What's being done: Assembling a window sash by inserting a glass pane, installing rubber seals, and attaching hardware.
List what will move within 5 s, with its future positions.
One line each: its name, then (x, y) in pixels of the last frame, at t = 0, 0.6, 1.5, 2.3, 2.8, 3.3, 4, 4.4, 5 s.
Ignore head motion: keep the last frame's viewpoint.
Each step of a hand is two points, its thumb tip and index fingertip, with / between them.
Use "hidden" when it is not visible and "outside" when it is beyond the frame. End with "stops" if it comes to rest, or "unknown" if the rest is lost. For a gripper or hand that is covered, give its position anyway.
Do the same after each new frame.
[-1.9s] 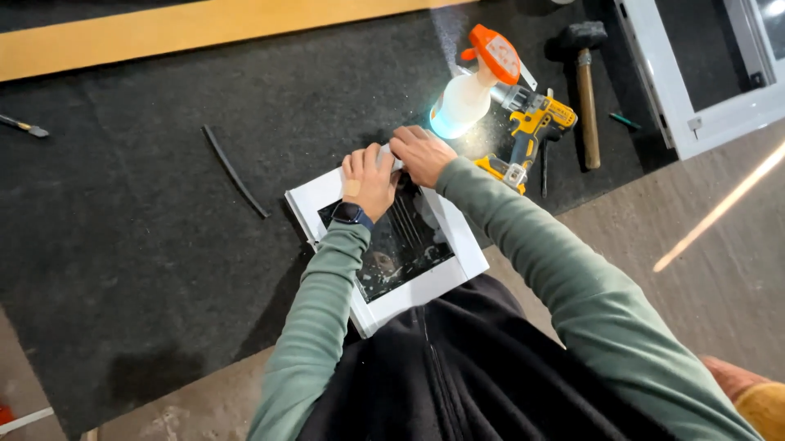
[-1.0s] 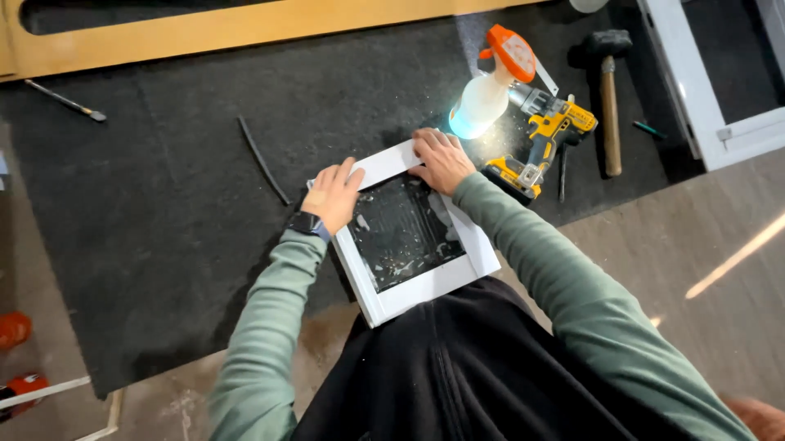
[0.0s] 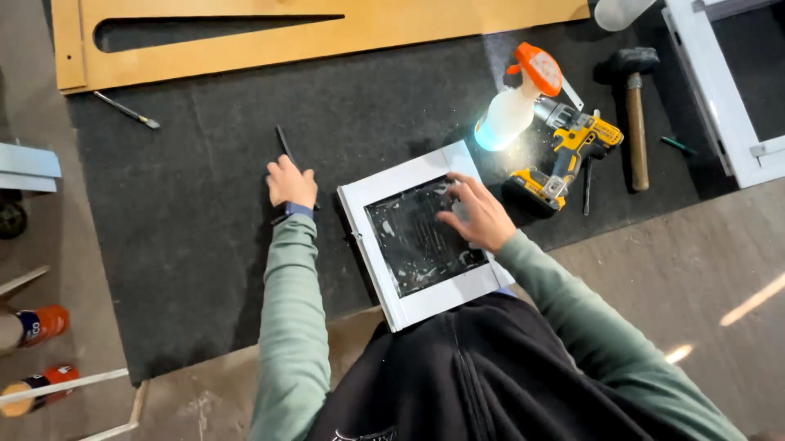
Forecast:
small white window sash with glass pane: (424, 235) (403, 244) (379, 225) (390, 226) (387, 228) (385, 222) (386, 221) (387, 221) (377, 213)
black rubber seal strip: (294, 168) (419, 226) (416, 206) (427, 200) (419, 196) (422, 194) (420, 193) (424, 197) (416, 193)
left hand: (307, 174)/(286, 165) (405, 233)/(416, 234) (395, 172)/(405, 165) (408, 174)/(413, 170) (404, 171)/(414, 147) (406, 166)/(408, 153) (407, 164)/(411, 150) (409, 162)/(411, 149) (419, 235)/(431, 228)
right hand: (440, 219)/(451, 193) (461, 279)/(462, 264) (432, 252)/(447, 241) (407, 196)/(415, 186) (416, 189)/(435, 182) (411, 172)/(427, 171) (420, 202)/(442, 188) (418, 176)/(444, 162) (431, 249)/(439, 245)

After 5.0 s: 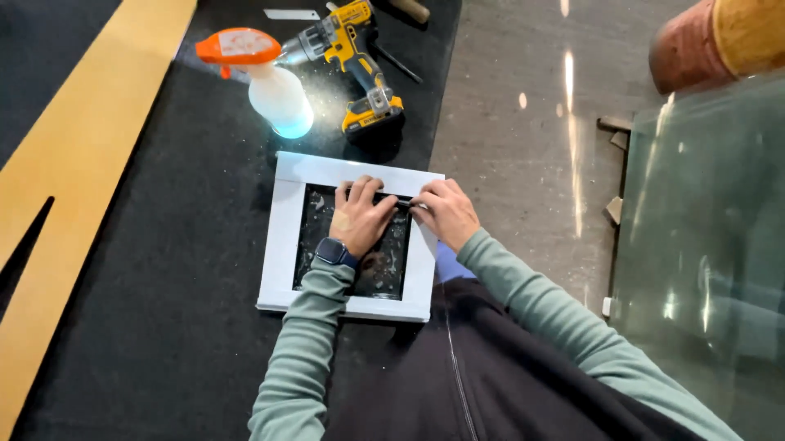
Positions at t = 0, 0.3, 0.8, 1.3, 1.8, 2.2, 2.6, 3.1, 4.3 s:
small white window sash with glass pane: (351, 240) (352, 235) (350, 240) (358, 240) (364, 246) (369, 245) (376, 244) (378, 242) hidden
black rubber seal strip: (356, 192) (356, 186) (354, 189) (360, 186) (364, 194) (366, 195) (375, 196) (374, 193) hidden
left hand: (394, 212)/(394, 197) (396, 209)/(390, 197) (394, 203)/(390, 195) (394, 196)/(389, 173) (380, 205)/(378, 190) (382, 197)/(382, 184) (376, 198)/(376, 173) (326, 187)/(327, 173) (303, 232)/(296, 208)
right hand: (414, 208)/(414, 199) (406, 209)/(408, 199) (404, 200)/(408, 180) (408, 190)/(405, 174) (388, 203)/(399, 180) (394, 195)/(394, 174) (396, 202)/(397, 182) (399, 198)/(397, 174) outside

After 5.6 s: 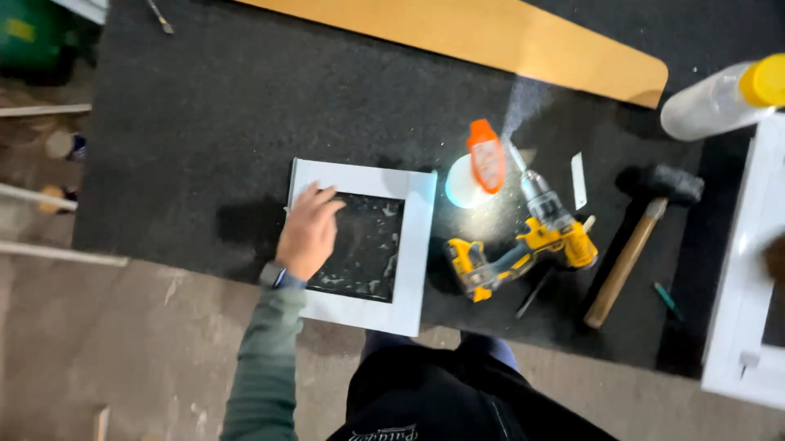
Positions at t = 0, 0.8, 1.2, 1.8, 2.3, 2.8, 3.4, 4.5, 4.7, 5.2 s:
small white window sash with glass pane: (353, 245) (330, 245) (330, 248) (326, 245) (328, 245) (322, 241) (320, 247) (322, 242) (318, 241) (311, 240)
yellow cleaning cloth: hidden (309, 161) (306, 172) (293, 225) (295, 280) (314, 297) (362, 310) (332, 211) (346, 208) (383, 220)
left hand: (333, 224)/(342, 210) (296, 250)/(291, 229) (296, 245)/(283, 229) (287, 240)/(281, 228) (289, 237)/(289, 231) (295, 240)/(289, 230) (303, 246)/(292, 231) stops
right hand: (705, 347)/(721, 320) (310, 198)/(314, 165) (324, 211)/(319, 177) (312, 251)/(297, 222) (296, 311)/(298, 292) (325, 325)/(311, 296) (367, 330)/(358, 299) (319, 224)/(305, 197) (340, 227)/(319, 200) (375, 237)/(377, 221)

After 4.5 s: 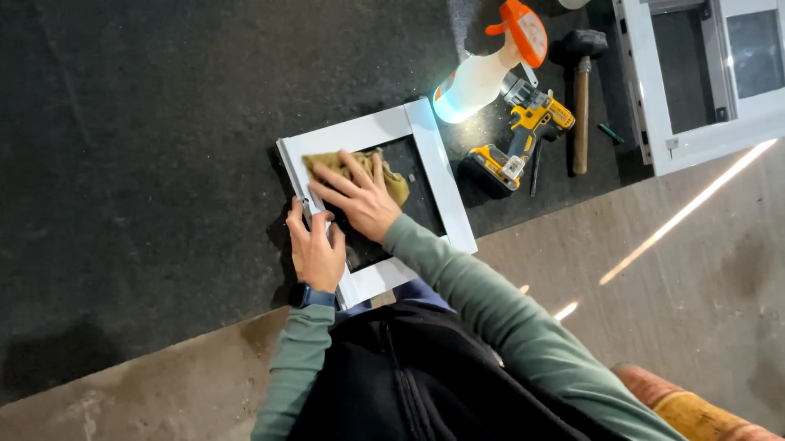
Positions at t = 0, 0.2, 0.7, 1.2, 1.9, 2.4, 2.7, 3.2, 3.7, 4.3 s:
small white window sash with glass pane: (378, 202) (376, 202) (370, 203) (371, 208) (374, 211) (375, 208) (372, 206) (374, 205) (387, 204) (406, 206)
yellow cleaning cloth: (359, 175) (372, 166) (415, 164) (406, 155) (384, 258) (398, 247) (386, 266) (394, 249) (398, 246) (355, 100)
left hand: (335, 226)/(330, 216) (336, 225)/(330, 216) (334, 223)/(326, 215) (336, 226)/(330, 219) (326, 222)/(319, 215) (326, 220)/(321, 214) (325, 219)/(320, 214) (324, 218)/(320, 213) (327, 219)/(324, 212) (327, 224)/(305, 210)
right hand: (344, 197)/(325, 169) (367, 191)/(339, 169) (412, 183)/(406, 169) (393, 163)/(398, 160) (355, 268)/(348, 259) (378, 271)/(366, 262) (375, 299)/(363, 294) (380, 282)/(352, 269) (376, 275)/(364, 260) (355, 169)/(344, 137)

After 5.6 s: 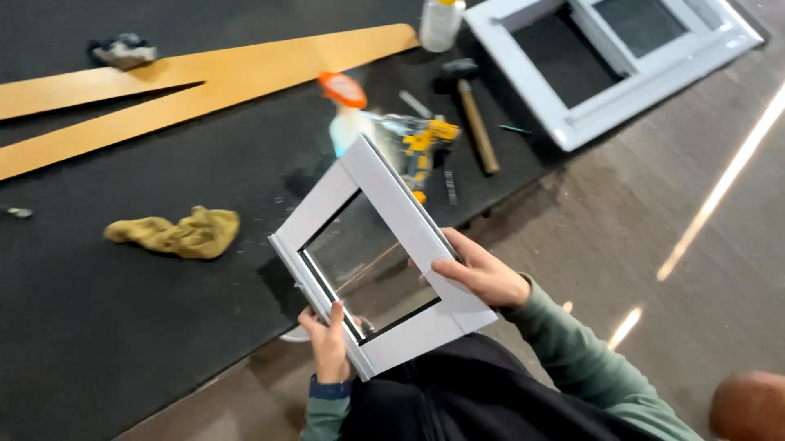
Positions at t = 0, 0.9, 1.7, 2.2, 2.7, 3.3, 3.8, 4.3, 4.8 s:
small white window sash with glass pane: (369, 266) (666, 203) (589, 106) (590, 101) (575, 103) (571, 101) (570, 86) stops
left hand: (337, 304)/(320, 302) (588, 174)/(609, 189) (550, 107)/(534, 111) (549, 101)/(536, 108) (533, 110)/(517, 115) (533, 117)/(503, 115) stops
right hand: (434, 266)/(421, 244) (664, 175)/(651, 187) (598, 70)/(580, 87) (590, 68)/(571, 81) (577, 77)/(563, 89) (574, 88)/(572, 84) (609, 92)/(601, 87) (623, 107)/(607, 106) (616, 115)/(598, 111)

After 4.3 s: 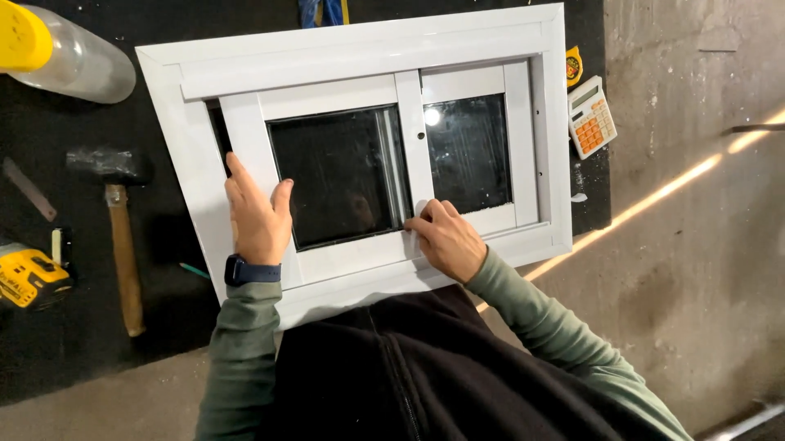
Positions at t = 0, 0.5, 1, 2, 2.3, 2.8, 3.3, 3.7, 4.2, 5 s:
small white window sash with glass pane: (340, 176) (341, 169) (359, 168) (351, 179) (333, 182) (361, 170) (365, 169) (362, 166) (342, 181) (325, 151)
left hand: (288, 181)/(226, 153) (293, 182)/(231, 153) (430, 240)/(435, 209) (357, 263)/(318, 230) (300, 229)/(239, 199) (299, 247)/(250, 209) (269, 248)/(237, 218) (222, 249)/(225, 224) (285, 210)/(226, 180) (436, 199)/(413, 172)
right hand: (424, 238)/(407, 223) (402, 249)/(386, 226) (461, 205)/(473, 207) (425, 222)/(443, 195) (408, 228)/(427, 200) (420, 222)/(441, 196) (421, 219)/(440, 195) (421, 215)/(442, 189) (408, 226)/(429, 199) (507, 138)/(555, 106)

